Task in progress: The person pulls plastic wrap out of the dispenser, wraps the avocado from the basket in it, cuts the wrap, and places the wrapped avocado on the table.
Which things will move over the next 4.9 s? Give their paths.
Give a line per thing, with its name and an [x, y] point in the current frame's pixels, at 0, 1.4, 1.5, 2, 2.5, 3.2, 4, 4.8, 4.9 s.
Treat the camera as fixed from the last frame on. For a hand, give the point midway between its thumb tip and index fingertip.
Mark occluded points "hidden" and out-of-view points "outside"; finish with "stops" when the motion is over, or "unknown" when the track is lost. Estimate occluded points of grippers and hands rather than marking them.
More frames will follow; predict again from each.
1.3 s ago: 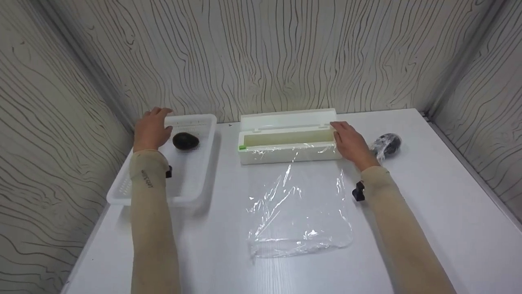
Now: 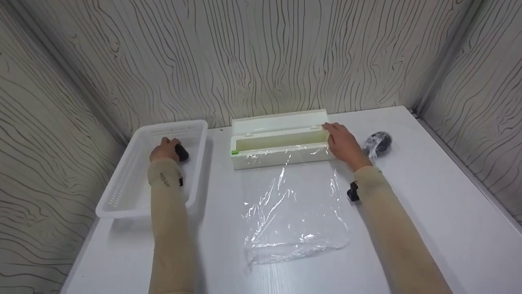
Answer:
dark avocado: [180, 152] [186, 154] [186, 152] [188, 143] [195, 136] [228, 139] [273, 167] [289, 190] [290, 192]
left hand: [185, 158] [191, 165] [192, 162] [193, 151] [202, 144] [235, 147] [280, 175] [296, 197] [297, 199]

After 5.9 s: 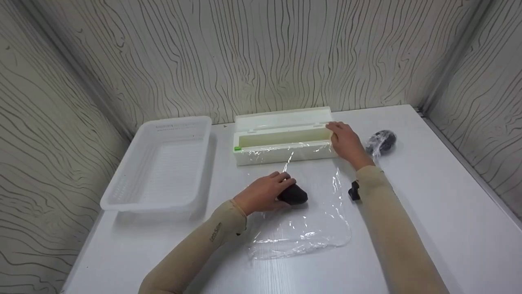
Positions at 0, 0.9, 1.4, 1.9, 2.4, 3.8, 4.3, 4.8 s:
left hand: [299, 201] [300, 204] [299, 205] [299, 206] [290, 201] [257, 259] [253, 256] [250, 240]
right hand: [336, 135] [336, 136] [336, 136] [336, 136] [336, 136] [352, 250] [355, 250] [352, 241]

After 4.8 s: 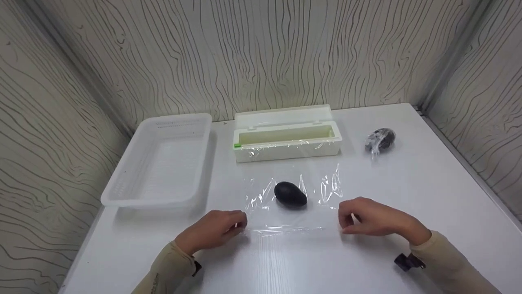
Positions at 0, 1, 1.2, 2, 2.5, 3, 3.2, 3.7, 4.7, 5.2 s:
clear plastic wrap sheet: [294, 209] [288, 187] [288, 184] [288, 184] [288, 184] [289, 184] [288, 184] [288, 183] [292, 184] [293, 184]
left hand: [249, 236] [244, 194] [245, 189] [244, 184] [245, 187] [245, 190] [245, 191] [247, 194] [263, 190] [279, 201]
right hand: [350, 238] [340, 190] [338, 184] [333, 179] [332, 183] stops

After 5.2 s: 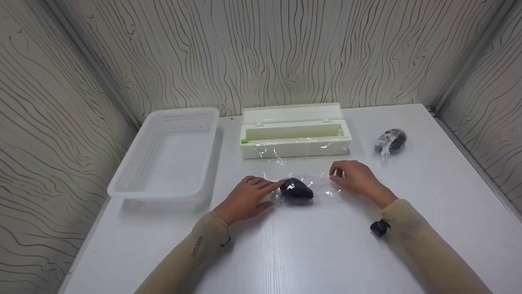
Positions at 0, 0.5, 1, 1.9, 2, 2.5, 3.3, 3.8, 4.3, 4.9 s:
dark avocado: [296, 190] [295, 189] [296, 187] [296, 184] [296, 184] [295, 183] [296, 183] [296, 183] [297, 181] [298, 178]
clear plastic wrap sheet: [299, 182] [297, 179] [298, 177] [296, 174] [296, 174] [296, 174] [295, 174] [294, 174] [297, 172] [298, 171]
left hand: [284, 200] [285, 198] [289, 196] [293, 191] [293, 191] [292, 191] [278, 193] [264, 197] [296, 191] [298, 186]
right hand: [338, 184] [308, 195] [305, 197] [306, 191] [306, 192] [304, 191] [306, 190] [306, 190] [306, 187] [303, 187]

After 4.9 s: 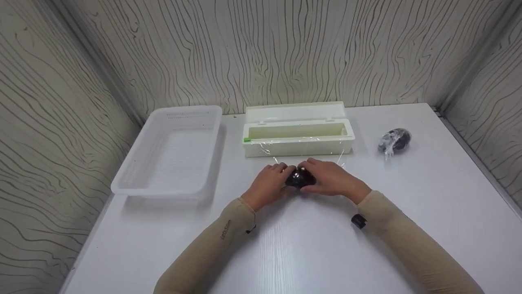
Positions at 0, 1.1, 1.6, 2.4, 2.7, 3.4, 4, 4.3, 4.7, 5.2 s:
left hand: [301, 185] [300, 181] [300, 178] [301, 179] [301, 179] [299, 177] [267, 139] [248, 131] [251, 132] [252, 134]
right hand: [305, 186] [304, 183] [304, 179] [306, 181] [305, 179] [306, 179] [307, 178] [307, 179] [307, 179] [343, 128]

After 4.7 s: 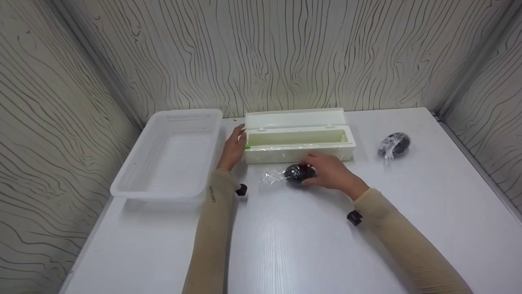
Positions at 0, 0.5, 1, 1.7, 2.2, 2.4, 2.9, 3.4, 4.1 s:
green slide cutter: [247, 147] [247, 147] [247, 147] [247, 147] [248, 148] [247, 148] [249, 147] [253, 147] [271, 146]
left hand: [252, 136] [252, 137] [255, 145] [255, 156] [253, 160] [253, 159] [254, 158] [259, 158] [277, 156]
right hand: [307, 182] [343, 132] [352, 132] stops

